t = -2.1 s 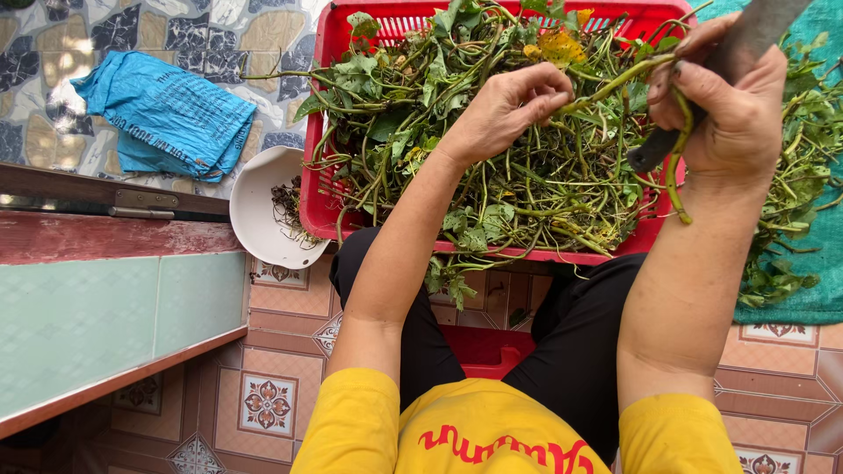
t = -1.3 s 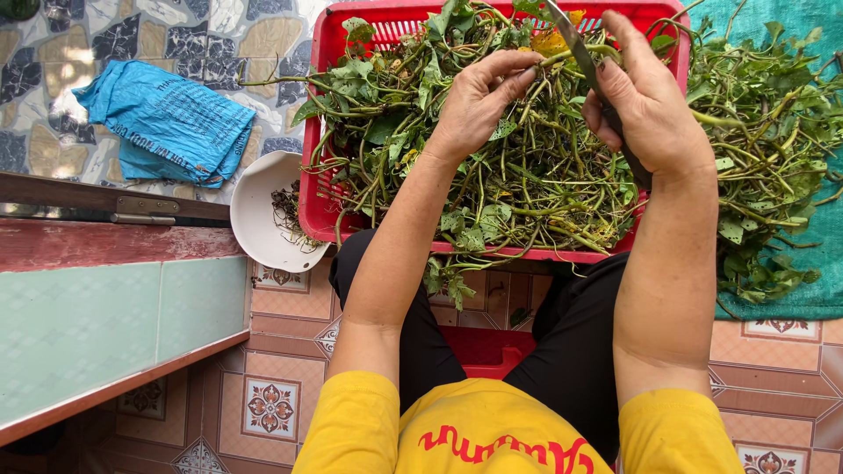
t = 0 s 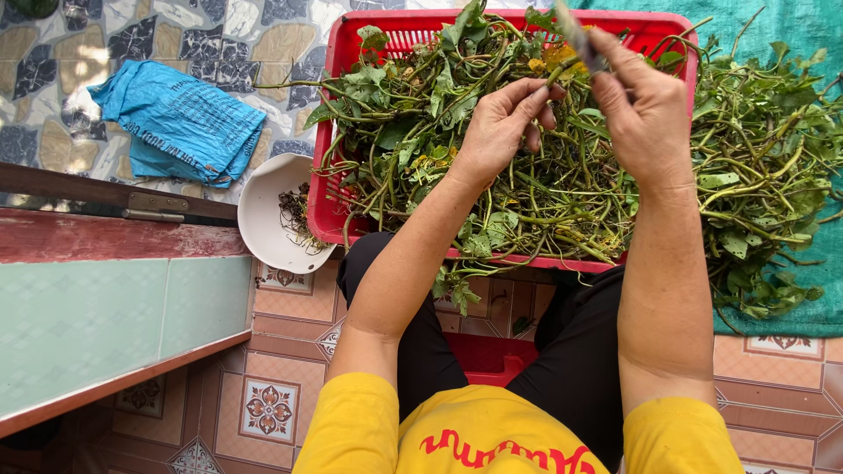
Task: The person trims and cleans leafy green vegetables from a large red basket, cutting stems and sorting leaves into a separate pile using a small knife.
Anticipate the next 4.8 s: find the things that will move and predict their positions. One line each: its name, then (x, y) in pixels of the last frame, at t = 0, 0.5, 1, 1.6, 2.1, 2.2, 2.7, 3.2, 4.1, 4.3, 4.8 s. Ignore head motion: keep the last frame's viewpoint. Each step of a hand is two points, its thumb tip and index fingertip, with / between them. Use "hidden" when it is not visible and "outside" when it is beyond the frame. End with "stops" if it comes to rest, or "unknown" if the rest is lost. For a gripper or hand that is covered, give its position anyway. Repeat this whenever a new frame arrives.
small knife with black handle: (595, 68) (569, 93) (589, 75) (580, 76) (633, 87) (638, 86) (542, 108) (616, 69) (740, 36) (731, 34) (657, 82)
bent green vine stem: (560, 75) (542, 93) hidden hidden hidden hidden hidden hidden hidden hidden hidden
long curved green vine stem: hidden hidden (478, 53) (460, 97) (551, 78) (549, 78) (540, 109) (640, 54) hidden hidden hidden
knobbly green vine stem: hidden hidden hidden hidden hidden hidden hidden hidden (539, 86) (505, 4) outside
left hand: (543, 92)/(561, 93) (532, 87)/(548, 89) (473, 48)/(498, 40) (456, 38)/(471, 22) (527, 88)/(537, 86) (523, 93)/(532, 97) (531, 100)/(540, 102) (527, 82)/(531, 90) (541, 97)/(541, 92) (492, 44)/(494, 29) (506, 65)/(508, 51)
right hand: (594, 74)/(600, 30) (553, 99)/(560, 44) (586, 79)/(588, 98) (573, 79)/(607, 42) (649, 43)/(639, 8) (644, 37)/(633, 9) (543, 116)/(551, 100) (603, 65)/(615, 64) (702, 58)/(722, 41) (703, 28)/(703, 29) (669, 50)/(642, 25)

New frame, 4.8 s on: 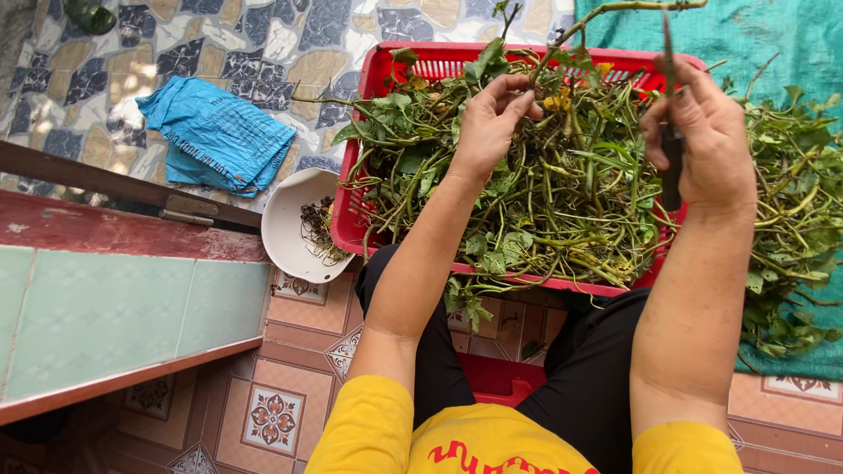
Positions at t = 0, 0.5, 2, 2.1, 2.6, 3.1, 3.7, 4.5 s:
small knife with black handle: (670, 116) (595, 120) (609, 116) (615, 111) (635, 114) (692, 102) (699, 95) (579, 121)
knobbly green vine stem: (573, 29) (607, 61) (607, 67) (609, 68) (600, 52) (608, 83) (611, 81) (595, 85)
left hand: (529, 95)/(532, 83) (553, 122)/(553, 110) (538, 114)/(535, 113) (541, 118)/(540, 116) (540, 130)/(543, 118) (540, 128)/(541, 120) (532, 114)/(531, 112) (568, 128)/(565, 120)
right hand: (682, 88)/(657, 65) (582, 127)/(616, 55) (588, 126)/(625, 51) (591, 117)/(621, 50) (628, 114)/(654, 50) (683, 84)/(723, 30) (699, 80)/(702, 47) (577, 131)/(579, 81)

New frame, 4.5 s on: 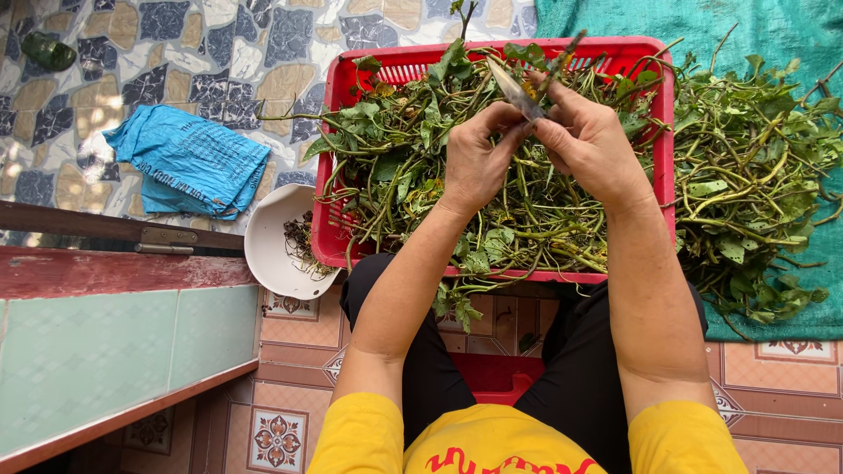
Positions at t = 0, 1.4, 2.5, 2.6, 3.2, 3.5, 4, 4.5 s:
small knife with black handle: (537, 116) (590, 112) (591, 97) (573, 105) (552, 118) (565, 102) (564, 108) (549, 120)
knobbly green vine stem: (548, 79) (548, 82) (526, 90) (521, 91) (533, 93) (524, 119) (524, 124) hidden
left hand: (528, 123)/(524, 116) (521, 123)/(526, 110) (496, 111)/(503, 119) (499, 112)/(503, 116) (499, 119)/(502, 136) (504, 126)/(499, 142) (507, 130)/(502, 146) (450, 84)/(459, 82)
right hand: (536, 126)/(532, 76) (588, 89)/(583, 47) (579, 109)/(607, 40) (559, 112)/(588, 39) (541, 132)/(581, 43) (563, 121)/(580, 57) (557, 124)/(570, 54) (552, 125)/(571, 70)

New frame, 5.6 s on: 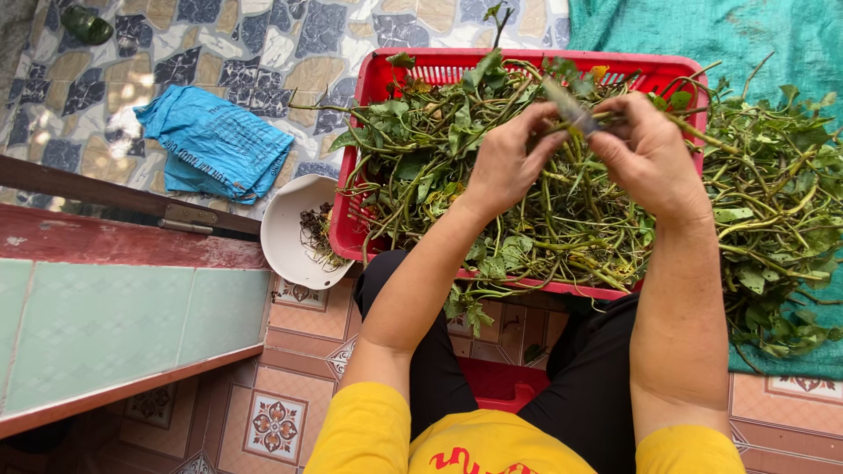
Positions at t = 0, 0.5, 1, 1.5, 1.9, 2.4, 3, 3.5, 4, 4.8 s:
small knife with black handle: (586, 125) (623, 113) (753, 98) (619, 140) (567, 126) (617, 93) (656, 108) (721, 102) (546, 155) (594, 137)
thick green vine stem: (619, 121) (613, 96) hidden hidden hidden hidden hidden hidden hidden hidden
long crooked vine stem: hidden hidden hidden hidden hidden hidden (594, 119) (618, 89) (501, 71) (441, 70)
left hand: (563, 137)/(557, 114) (567, 141)/(570, 134) (569, 131)/(566, 141) (524, 98)/(540, 128) (514, 101)/(532, 129) (527, 103)/(542, 135) (548, 153)/(546, 140) (549, 123)/(550, 104) (506, 79)/(518, 82) (440, 53)/(450, 40)
right hand: (590, 138)/(594, 115) (628, 111)/(637, 93) (757, 70)/(810, 45) (622, 113)/(600, 86) (557, 138)/(579, 67) (612, 102)/(630, 55) (622, 96)/(628, 91) (694, 78)/(695, 72) (540, 168)/(531, 178) (584, 144)/(591, 127)

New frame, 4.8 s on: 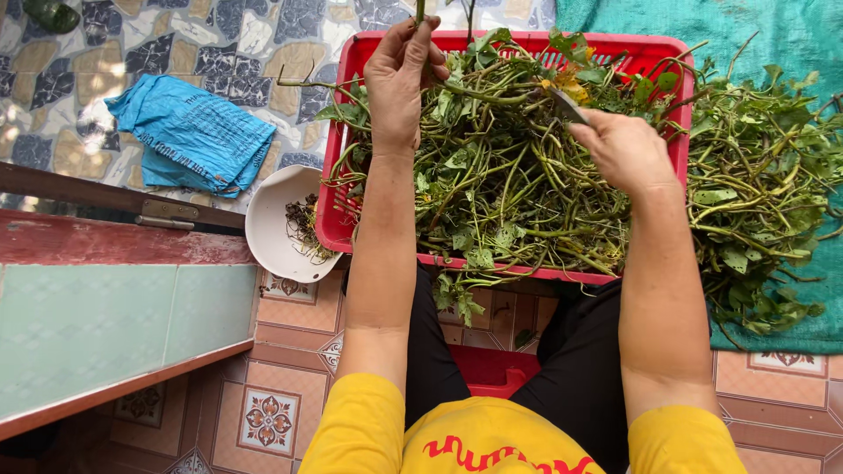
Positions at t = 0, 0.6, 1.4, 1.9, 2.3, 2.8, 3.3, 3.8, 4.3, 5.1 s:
small knife with black handle: (582, 121) (562, 102) (583, 83) (611, 81) (545, 124) (580, 98) (788, 44) (557, 119) (612, 67) (571, 122)
long crooked vine stem: (424, 53) (533, 44) (600, 50) (581, 47) (601, 71) (613, 85) (836, 52) hidden hidden hidden
left hand: (423, 35)/(433, 21) (506, 78)/(510, 69) (529, 93)/(533, 81) (521, 91)/(525, 76) (532, 100)/(546, 97) (551, 100)/(569, 102) (568, 128)/(572, 129) (541, 109)/(543, 97) (540, 105)/(539, 97) (550, 110)/(558, 109)
right hand: (573, 129)/(579, 111) (559, 111)/(593, 42) (589, 99)/(620, 32) (615, 87)/(609, 90) (554, 138)/(577, 55) (587, 112)/(598, 79) (771, 60)/outside (560, 128)/(585, 64) (603, 82)/(609, 47) (574, 106)/(557, 92)

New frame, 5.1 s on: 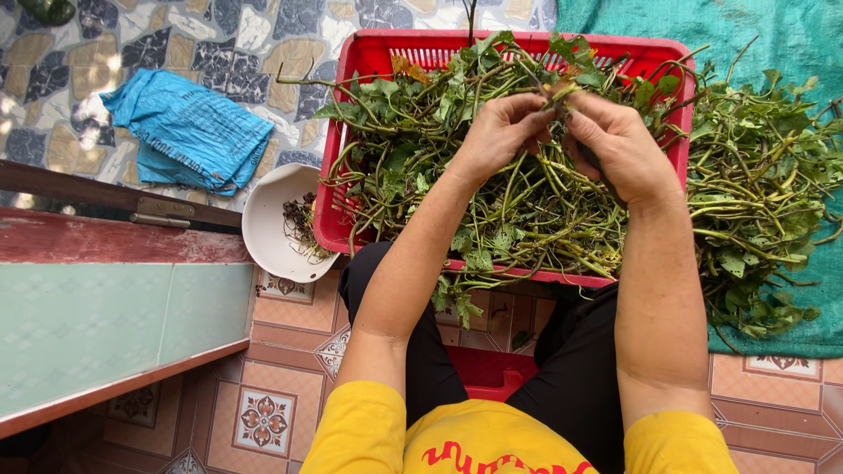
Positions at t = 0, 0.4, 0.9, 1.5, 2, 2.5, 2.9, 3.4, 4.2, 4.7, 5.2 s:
small knife with black handle: (569, 125) (643, 89) (585, 98) (555, 130) (554, 116) (574, 145) (614, 103) (596, 96) (702, 115) (623, 118) (579, 136)
straight green vine stem: (560, 95) (593, 67) (579, 80) (530, 41) (573, 89) (564, 66) (600, 71) (528, 46) (791, 112) hidden hidden
left hand: (548, 112)/(556, 111) (541, 109)/(549, 99) (545, 109)/(550, 94) (489, 80)/(500, 88) (519, 106)/(526, 120) (512, 94)/(521, 103) (530, 130)/(537, 108) (512, 75)/(511, 67) (544, 127)/(539, 95) (500, 119)/(493, 101) (503, 147)/(496, 148)
right hand: (573, 109)/(556, 94) (671, 65)/(637, 49) (580, 108)/(612, 50) (562, 138)/(570, 109) (543, 131)/(545, 79) (566, 127)/(555, 88) (628, 87)/(614, 63) (595, 106)/(615, 86) (733, 58)/(743, 52) (639, 83)/(586, 100) (576, 145)/(583, 152)

